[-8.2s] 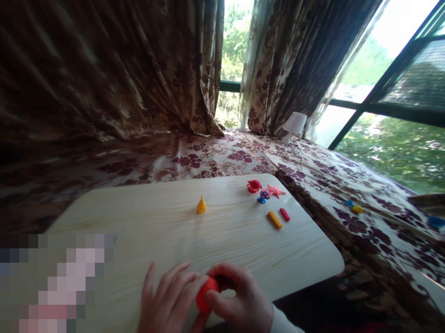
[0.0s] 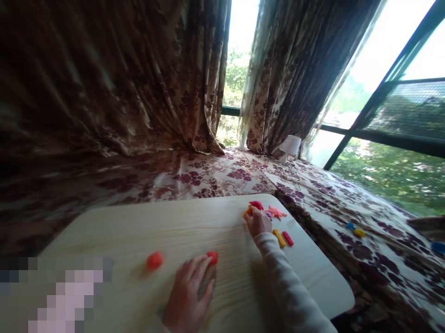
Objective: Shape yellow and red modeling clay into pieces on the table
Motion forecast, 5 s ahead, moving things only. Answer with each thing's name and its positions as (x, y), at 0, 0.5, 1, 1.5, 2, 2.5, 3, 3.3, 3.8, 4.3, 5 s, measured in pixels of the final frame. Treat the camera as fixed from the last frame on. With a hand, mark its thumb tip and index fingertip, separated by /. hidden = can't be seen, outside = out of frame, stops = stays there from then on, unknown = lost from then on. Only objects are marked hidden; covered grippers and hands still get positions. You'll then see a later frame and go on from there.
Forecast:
red clay piece: (213, 257) (216, 268) (216, 289) (211, 278) hidden hidden hidden hidden hidden hidden hidden
left hand: (209, 278)/(212, 259) (218, 270)/(219, 260) (213, 297)/(215, 280) outside/(196, 293) outside/(197, 295) outside/(196, 292) outside/(196, 291) outside/(197, 291) outside/(195, 293) outside/(195, 293) outside/(197, 292)
right hand: (245, 212)/(247, 210) (237, 268)/(232, 261) (215, 286)/(210, 280) (215, 279)/(205, 277) (206, 294)/(197, 275) (214, 279)/(208, 261) (222, 280)/(215, 260) (215, 304)/(204, 279) (215, 292)/(208, 269) (217, 284)/(210, 264) (235, 323)/(218, 300)

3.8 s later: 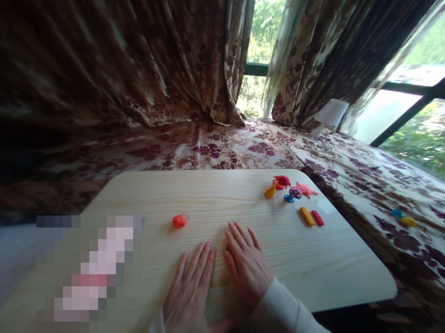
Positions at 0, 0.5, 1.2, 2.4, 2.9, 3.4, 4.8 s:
left hand: (230, 319)/(216, 255) (229, 322)/(216, 255) (218, 291)/(218, 255) (217, 289)/(216, 255) (201, 270)/(213, 254) (199, 282)/(213, 266) (208, 302)/(210, 252)
right hand: (235, 256)/(228, 236) (236, 250)/(230, 232) (254, 285)/(238, 263) (243, 253)/(238, 235) (248, 253)/(237, 241) (249, 260)/(243, 243) (244, 251)/(239, 232)

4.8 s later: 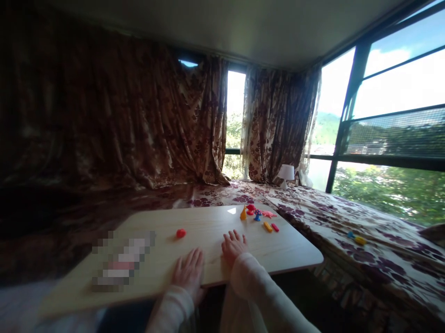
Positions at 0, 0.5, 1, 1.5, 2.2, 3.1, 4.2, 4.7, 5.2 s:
right hand: (225, 245)/(222, 238) (227, 248)/(225, 239) (224, 248)/(222, 241) (224, 246)/(221, 241) (229, 259)/(225, 249) (220, 243)/(218, 239) (207, 244)/(209, 237) (219, 244)/(218, 232) (214, 264)/(208, 252)

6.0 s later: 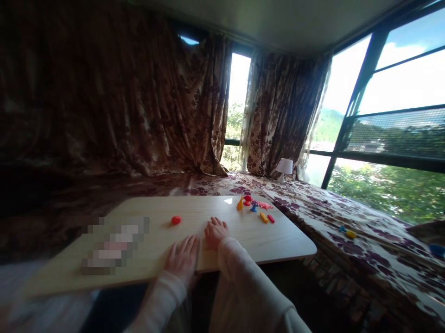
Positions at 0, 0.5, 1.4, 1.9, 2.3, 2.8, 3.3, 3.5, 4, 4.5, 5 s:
right hand: (202, 232)/(204, 225) (205, 233)/(205, 224) (204, 249)/(202, 240) (202, 241)/(203, 231) (202, 232)/(205, 224) (201, 241)/(202, 231) (203, 252)/(201, 239) (203, 234)/(204, 225) (203, 243)/(202, 232) (204, 248)/(201, 238) (202, 253)/(197, 241)

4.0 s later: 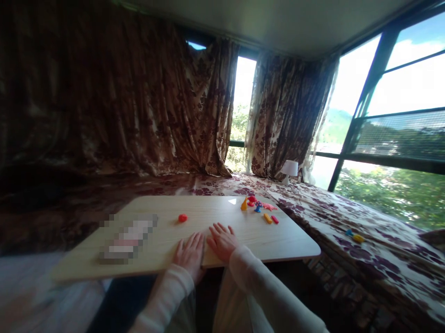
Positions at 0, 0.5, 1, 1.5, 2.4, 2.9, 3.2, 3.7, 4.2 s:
red clay piece: hidden hidden hidden (222, 230) (206, 239) (208, 237) (212, 234) (219, 229) (225, 224)
left hand: (199, 267)/(204, 236) (200, 268)/(205, 236) (202, 267)/(204, 236) (214, 236)/(211, 225) (198, 244)/(197, 236) (189, 250)/(188, 239) (189, 250)/(187, 239) (189, 251)/(188, 240) (191, 210)/(187, 206)
right hand: (209, 240)/(208, 229) (210, 244)/(207, 234) (208, 249)/(203, 238) unknown

